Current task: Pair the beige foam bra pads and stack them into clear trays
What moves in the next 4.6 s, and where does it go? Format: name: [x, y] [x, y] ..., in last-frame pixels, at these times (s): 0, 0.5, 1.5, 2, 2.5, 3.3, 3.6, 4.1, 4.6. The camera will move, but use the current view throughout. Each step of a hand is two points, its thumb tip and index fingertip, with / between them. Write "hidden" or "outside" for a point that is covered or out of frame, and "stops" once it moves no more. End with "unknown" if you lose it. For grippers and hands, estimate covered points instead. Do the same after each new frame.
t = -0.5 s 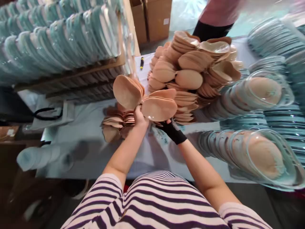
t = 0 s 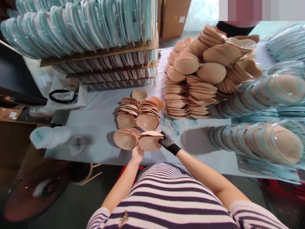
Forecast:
nested row of beige foam bra pads: [200, 67] [200, 67] [196, 67] [196, 70] [197, 73] hidden hidden hidden [143, 129]
fanned stack of beige foam bra pads: [226, 39] [226, 39] [226, 39] [226, 39] [230, 45] [180, 62] [149, 114] hidden hidden
left hand: [140, 143]/[140, 139] [143, 141]/[144, 141] [195, 77]/[197, 76] unknown
right hand: [158, 138]/[155, 133] [191, 102]/[190, 100] [198, 71]/[199, 68] [230, 63]/[231, 64] [237, 39]/[238, 42] [185, 85]/[185, 78] [154, 148]/[151, 130] unknown

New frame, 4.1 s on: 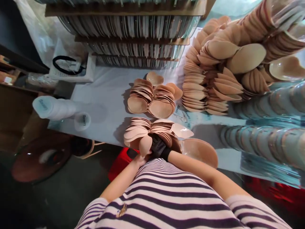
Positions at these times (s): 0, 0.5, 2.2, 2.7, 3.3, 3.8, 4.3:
fanned stack of beige foam bra pads: hidden hidden [218, 119] [154, 140] [158, 144] [159, 144] hidden
single pair of beige foam bra pads: hidden hidden hidden [180, 120] [180, 118] [197, 110] [157, 149]

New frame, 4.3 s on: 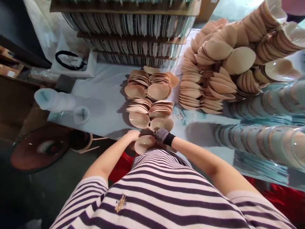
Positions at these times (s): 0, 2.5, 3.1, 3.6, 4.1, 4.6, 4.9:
nested row of beige foam bra pads: [150, 113] [150, 111] [150, 112] [150, 113] [150, 117] [151, 119] [152, 120]
right hand: [154, 137]/[153, 135] [152, 119]/[154, 115] unknown

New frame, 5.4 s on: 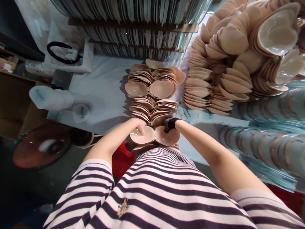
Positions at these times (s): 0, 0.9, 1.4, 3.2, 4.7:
nested row of beige foam bra pads: [153, 121] [153, 123] [154, 123] [150, 111] [151, 112]
left hand: [143, 133]/[145, 127] [148, 112]/[148, 103] [152, 100]/[153, 98] [138, 118]/[142, 114] [148, 127]/[148, 128]
right hand: [167, 132]/[164, 127] [159, 110]/[160, 102] [156, 101]/[157, 100] [156, 119]/[154, 117] unknown

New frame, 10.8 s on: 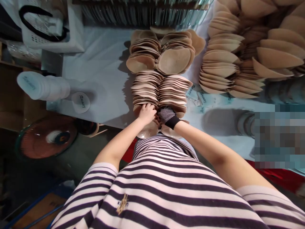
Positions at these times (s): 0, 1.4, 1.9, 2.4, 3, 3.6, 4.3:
left hand: [155, 115]/[155, 114] [157, 109]/[159, 108] [154, 112]/[154, 114] [154, 114]/[154, 116] [155, 113]/[156, 114] [155, 115]/[154, 115] [154, 109]/[157, 102]
right hand: [159, 112]/[158, 111] [161, 106]/[161, 106] unknown

